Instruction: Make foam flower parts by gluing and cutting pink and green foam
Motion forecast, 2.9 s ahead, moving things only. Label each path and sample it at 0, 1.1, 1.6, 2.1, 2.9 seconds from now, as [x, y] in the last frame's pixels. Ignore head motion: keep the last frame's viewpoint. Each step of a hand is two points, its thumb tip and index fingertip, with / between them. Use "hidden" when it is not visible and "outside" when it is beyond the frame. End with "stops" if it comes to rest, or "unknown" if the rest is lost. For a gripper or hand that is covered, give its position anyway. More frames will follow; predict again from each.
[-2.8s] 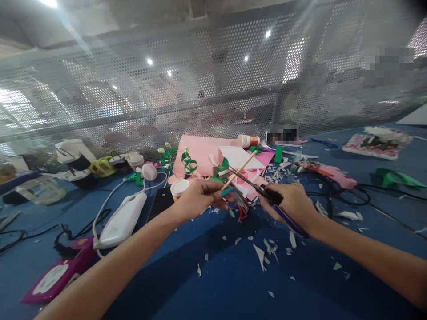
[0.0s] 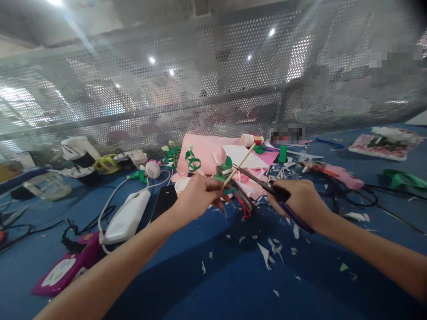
left hand: [224, 191]/[230, 191] [218, 186]/[221, 181] [214, 182]/[219, 180] [227, 186]/[233, 186] [220, 187]/[224, 190]
right hand: [271, 195]/[279, 203] [267, 196]/[277, 205] [268, 198]/[276, 206] [269, 198]/[277, 207] [269, 202]/[277, 212]

